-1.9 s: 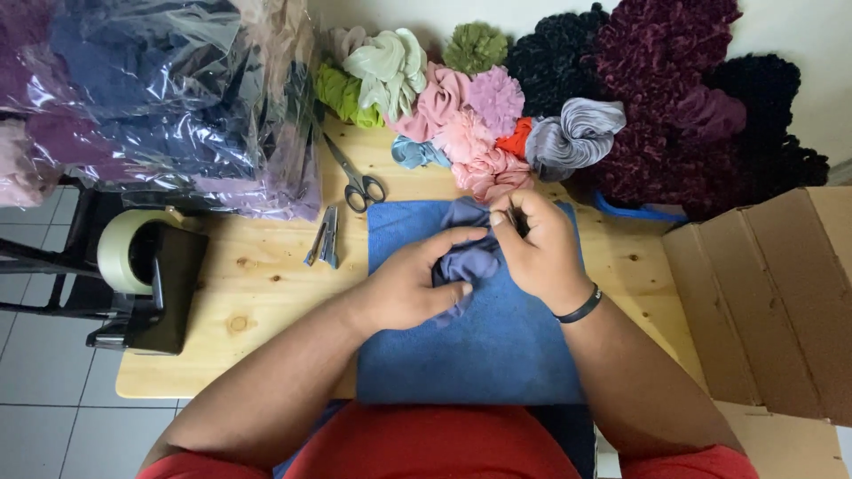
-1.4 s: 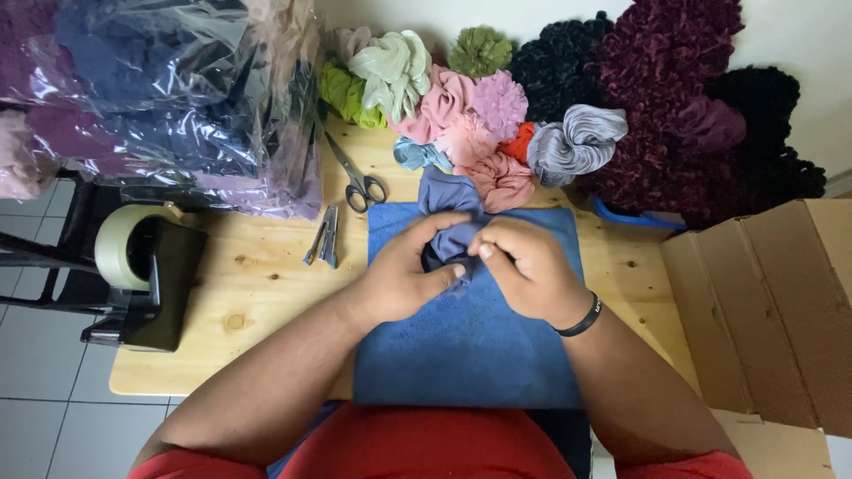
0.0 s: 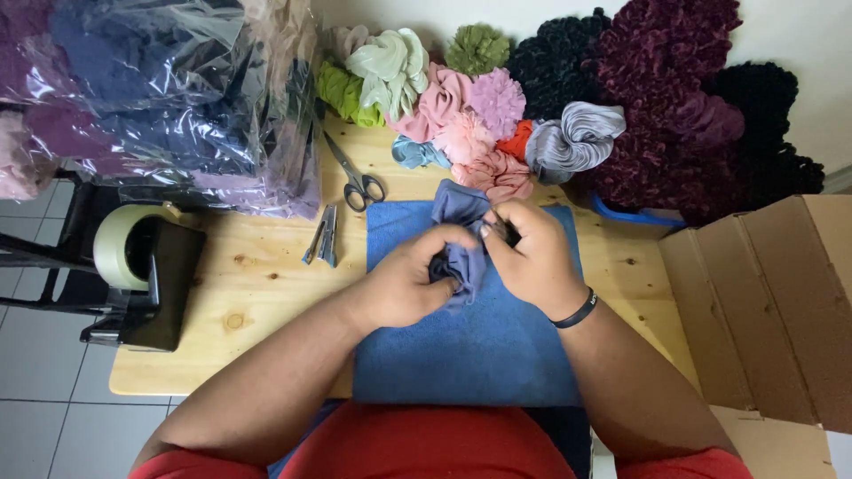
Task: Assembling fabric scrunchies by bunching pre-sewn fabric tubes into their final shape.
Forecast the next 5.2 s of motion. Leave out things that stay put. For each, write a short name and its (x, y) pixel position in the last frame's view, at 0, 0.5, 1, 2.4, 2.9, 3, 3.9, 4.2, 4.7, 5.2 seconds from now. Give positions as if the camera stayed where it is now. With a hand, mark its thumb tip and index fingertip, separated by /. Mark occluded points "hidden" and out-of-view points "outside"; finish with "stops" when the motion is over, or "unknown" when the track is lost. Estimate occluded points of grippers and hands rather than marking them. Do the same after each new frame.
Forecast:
slate blue fabric scrunchie: (461, 242) (448, 220) (460, 229) (445, 216) (447, 217) (455, 216) (436, 207) (450, 216) (434, 204) (445, 213)
small black thread snips: (507, 232) (506, 234) (505, 237) (510, 242) (494, 246) (502, 238) (499, 247) (491, 226) (493, 233) (495, 239)
left hand: (454, 285)/(473, 244) (450, 274)/(471, 215) (460, 274)/(456, 257) (448, 244)/(460, 223) (445, 252)/(453, 229) (462, 278)/(464, 268) (443, 235)/(463, 213) (462, 270)/(464, 254) (448, 244)/(454, 204) (457, 266)/(464, 227)
right hand: (487, 227)/(489, 221) (466, 252)/(456, 270) (485, 228)/(490, 230) (489, 230)/(475, 226) (475, 242)/(476, 241) (480, 235)/(484, 233) (479, 243)/(469, 230) (499, 224)/(474, 218) (473, 249)/(451, 253) (476, 241)/(484, 227)

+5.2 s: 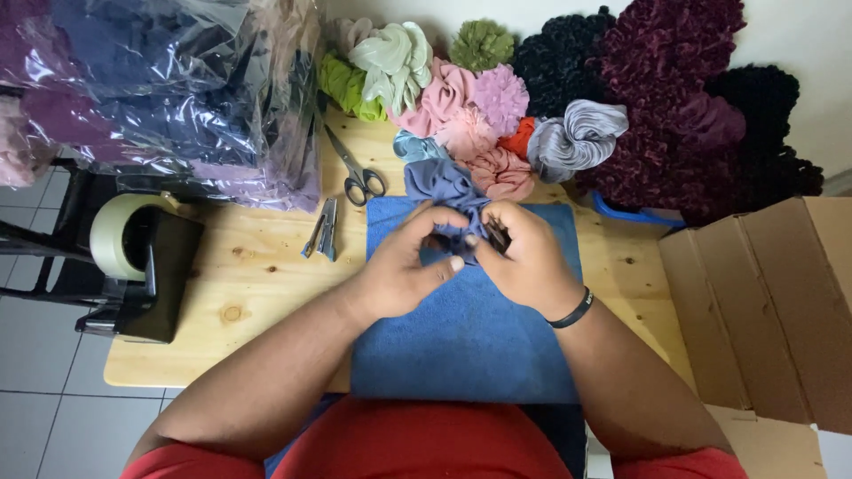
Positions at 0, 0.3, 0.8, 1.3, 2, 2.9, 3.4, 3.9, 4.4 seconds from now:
slate blue fabric scrunchie: (447, 208) (458, 214) (449, 209) (457, 215) (456, 223) (463, 210) (443, 193) (453, 192) (462, 204)
small black thread snips: (497, 236) (504, 236) (497, 248) (495, 235) (492, 219) (508, 226) (500, 206) (506, 218) (515, 202)
left hand: (459, 262)/(466, 222) (468, 276)/(487, 240) (449, 235)/(450, 225) (459, 252)/(463, 209) (460, 265)/(457, 190) (466, 246)/(481, 205) (448, 211)/(451, 192) (450, 223)/(450, 177) (453, 234)/(462, 226)
right hand: (477, 237)/(485, 223) (491, 234)/(483, 220) (474, 255)/(455, 232) (469, 243)/(453, 232) (481, 225)/(471, 182) (482, 229)/(478, 213) (485, 205)/(474, 199) (479, 210)/(477, 199) (495, 195)/(494, 199)

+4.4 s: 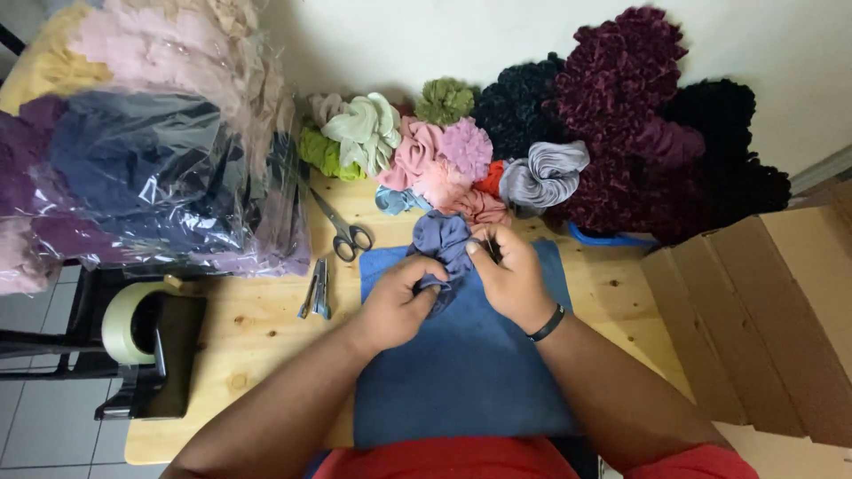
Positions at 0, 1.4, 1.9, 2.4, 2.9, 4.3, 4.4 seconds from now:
small black thread snips: (491, 247) (463, 274) (480, 258) (476, 274) (489, 253) (492, 252) (483, 268)
left hand: (437, 284)/(445, 276) (438, 294)/(446, 240) (443, 290)/(451, 254) (419, 280)/(438, 229) (435, 280)/(453, 263) (443, 286)/(453, 257) (425, 269)/(443, 250)
right hand: (472, 243)/(471, 248) (446, 284)/(443, 262) (463, 252)/(463, 252) (449, 278)/(447, 250) (471, 254)/(467, 245) (477, 243)/(464, 233) (469, 260)/(453, 246)

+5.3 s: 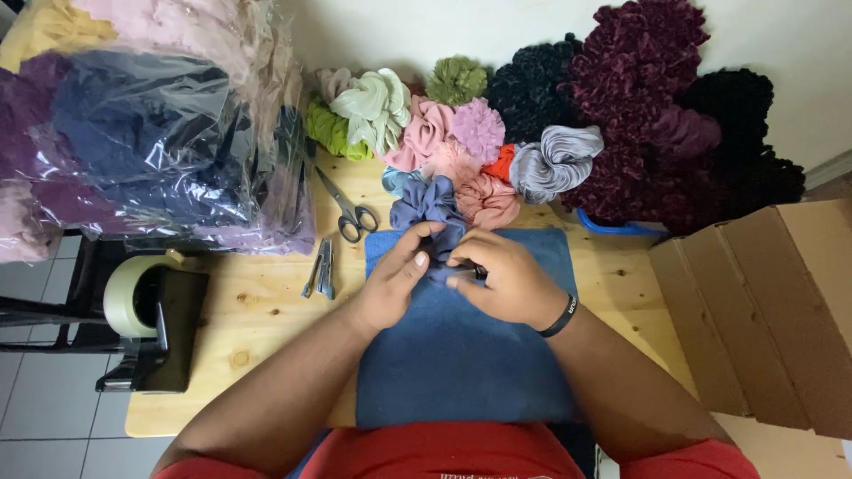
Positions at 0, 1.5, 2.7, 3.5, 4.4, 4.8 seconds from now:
slate blue fabric scrunchie: (430, 224) (435, 224) (443, 232) (462, 268) (455, 239) (443, 241)
small black thread snips: (471, 270) (475, 261) (487, 252) (501, 232) (496, 243) (496, 223)
left hand: (425, 247)/(440, 222) (415, 244)/(439, 228) (424, 253)/(433, 226) (455, 312)/(464, 253) (460, 285)/(460, 285) (443, 269)/(453, 229)
right hand: (454, 278)/(451, 263) (454, 266)/(457, 249) (464, 252)/(463, 240) (479, 229)/(477, 236) (483, 228)/(470, 214) (498, 222)/(484, 208)

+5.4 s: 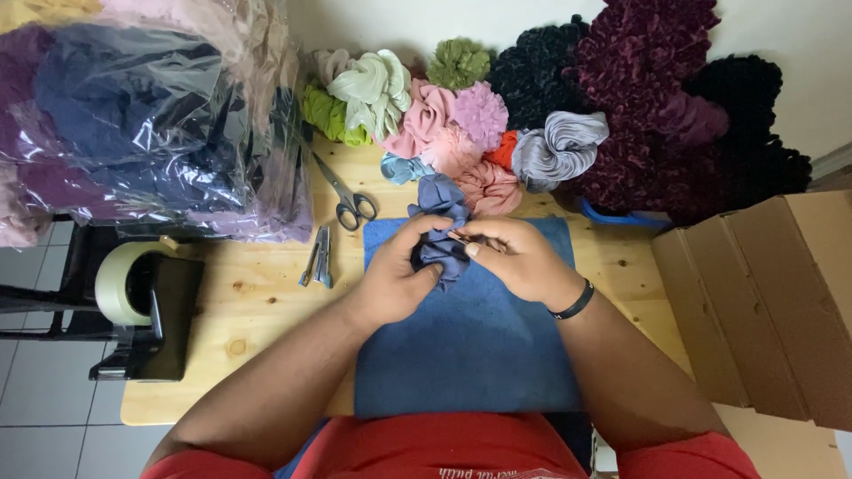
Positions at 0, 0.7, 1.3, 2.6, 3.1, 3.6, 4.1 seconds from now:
left hand: (438, 265)/(451, 222) (436, 271)/(452, 224) (452, 273)/(448, 238) (430, 272)/(450, 212) (450, 276)/(453, 273) (435, 254)/(453, 227) (437, 257)/(439, 248)
right hand: (464, 250)/(455, 228) (470, 246)/(460, 241) (474, 231)/(476, 237) (452, 277)/(449, 242) (475, 231)/(472, 231) (457, 250)/(447, 252) (463, 242)/(464, 236)

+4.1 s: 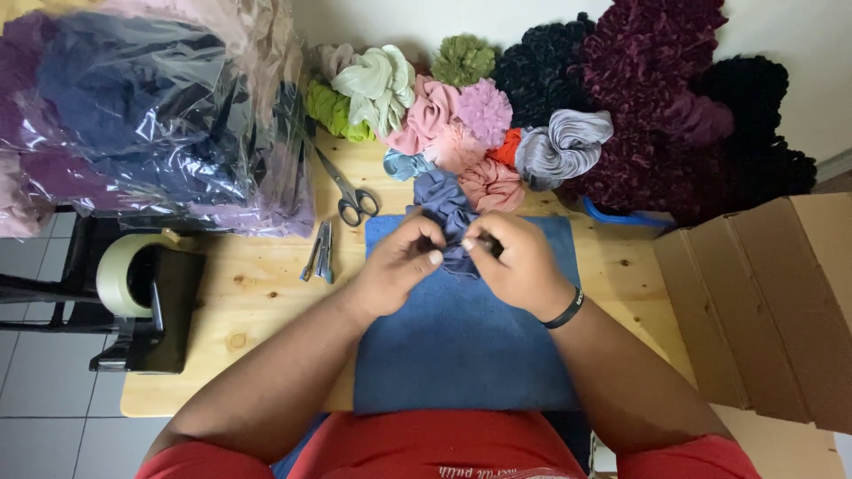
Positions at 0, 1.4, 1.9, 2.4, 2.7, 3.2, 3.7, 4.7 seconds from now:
slate blue fabric scrunchie: (446, 221) (438, 211) (449, 212) (443, 210) (435, 203) (437, 205) (440, 213) (440, 219)
small black thread snips: (490, 245) (479, 248) (501, 226) (506, 226) (474, 261) (479, 252) (498, 235) (502, 220)
left hand: (439, 254)/(442, 245) (427, 241)/(443, 207) (453, 273)/(466, 259) (448, 265)/(463, 220) (438, 256)/(445, 212) (437, 252)/(442, 208) (440, 252)/(445, 210) (437, 247)/(446, 220)
right hand: (466, 239)/(467, 233) (458, 251)/(463, 236) (483, 224)/(483, 233) (484, 224)/(477, 218) (458, 256)/(444, 241) (460, 250)/(449, 225) (477, 228)/(470, 216) (494, 215)/(480, 205)

